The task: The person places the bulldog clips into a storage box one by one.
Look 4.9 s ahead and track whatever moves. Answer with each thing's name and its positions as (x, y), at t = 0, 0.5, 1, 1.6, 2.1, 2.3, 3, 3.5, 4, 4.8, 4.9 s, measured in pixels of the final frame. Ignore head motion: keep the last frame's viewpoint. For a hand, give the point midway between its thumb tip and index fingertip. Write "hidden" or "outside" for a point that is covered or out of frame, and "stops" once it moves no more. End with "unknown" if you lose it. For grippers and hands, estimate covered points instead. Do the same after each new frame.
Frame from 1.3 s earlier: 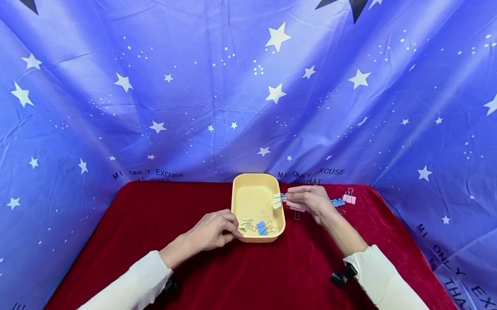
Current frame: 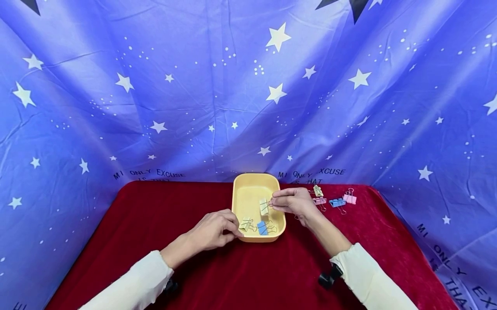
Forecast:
pale yellow bulldog clip: (264, 208) (267, 219) stops
pink bulldog clip: (295, 207) (295, 207) (295, 207) (295, 207) (295, 207) (295, 207) (295, 207) (295, 209) (298, 206) (292, 196) (291, 195)
right hand: (279, 200) (280, 200) (289, 198) (303, 201) (309, 204) (309, 205) (306, 206) (307, 208) (313, 206) (307, 194) (306, 193)

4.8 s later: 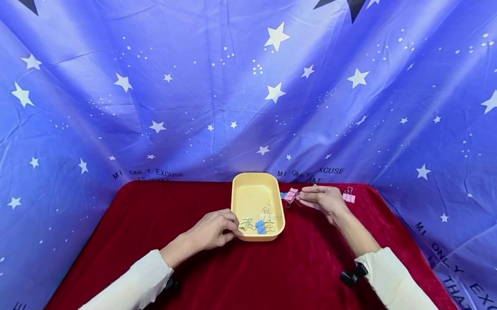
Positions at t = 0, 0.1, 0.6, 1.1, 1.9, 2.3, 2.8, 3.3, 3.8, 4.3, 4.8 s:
pink bulldog clip: (291, 195) (290, 194) (282, 192) (269, 195) (253, 200) (251, 203) (250, 213) stops
right hand: (306, 193) (305, 192) (298, 191) (285, 193) (268, 197) (263, 199) (268, 202) (288, 196) (301, 196) (300, 196) (296, 195)

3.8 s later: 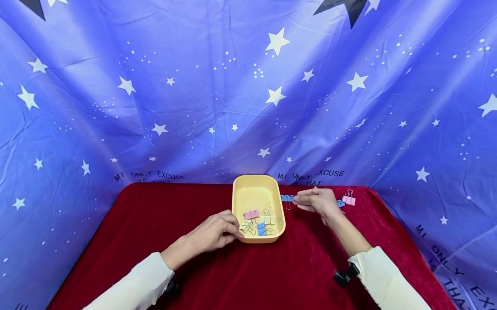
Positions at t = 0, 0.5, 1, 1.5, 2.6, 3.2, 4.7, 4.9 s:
blue bulldog clip: (287, 198) (287, 198) (285, 197) (286, 198) (287, 184) (274, 181) (264, 207) (264, 207)
right hand: (302, 198) (300, 199) (296, 198) (296, 198) (305, 184) (291, 180) (282, 194) (286, 195)

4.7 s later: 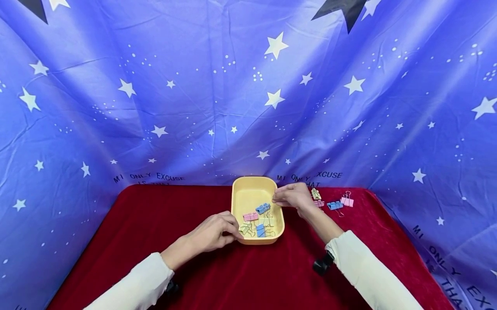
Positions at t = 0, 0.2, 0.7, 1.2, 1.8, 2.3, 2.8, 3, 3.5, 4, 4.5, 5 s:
pink bulldog clip: (319, 203) (319, 203) (319, 203) (319, 203) (319, 203) (319, 203) (315, 204) (315, 204) (316, 205) (316, 205) (311, 203) (299, 197)
right hand: (281, 196) (284, 196) (298, 198) (313, 201) (328, 207) (329, 205) (328, 202) (329, 202) (331, 203) (333, 204) (328, 201) (315, 195)

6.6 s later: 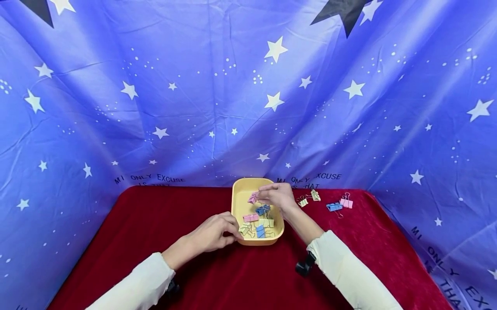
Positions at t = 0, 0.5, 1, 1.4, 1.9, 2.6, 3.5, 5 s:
right hand: (265, 194) (261, 195) (272, 197) (284, 198) (302, 197) (328, 203) (343, 204) (350, 206)

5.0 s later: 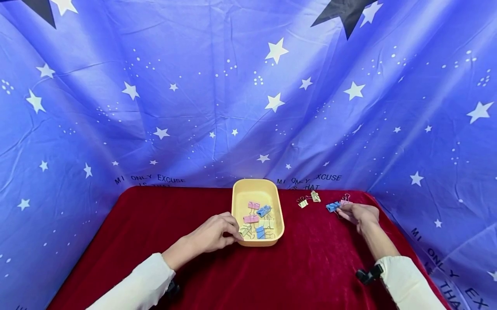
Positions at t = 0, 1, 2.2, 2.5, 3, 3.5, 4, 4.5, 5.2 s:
blue bulldog clip: (333, 207) (309, 197) (269, 193) (267, 194) (263, 193) (264, 201) stops
right hand: (350, 207) (324, 199) (282, 190) (280, 190) (276, 189) (276, 191) (287, 192) (307, 192) (335, 193)

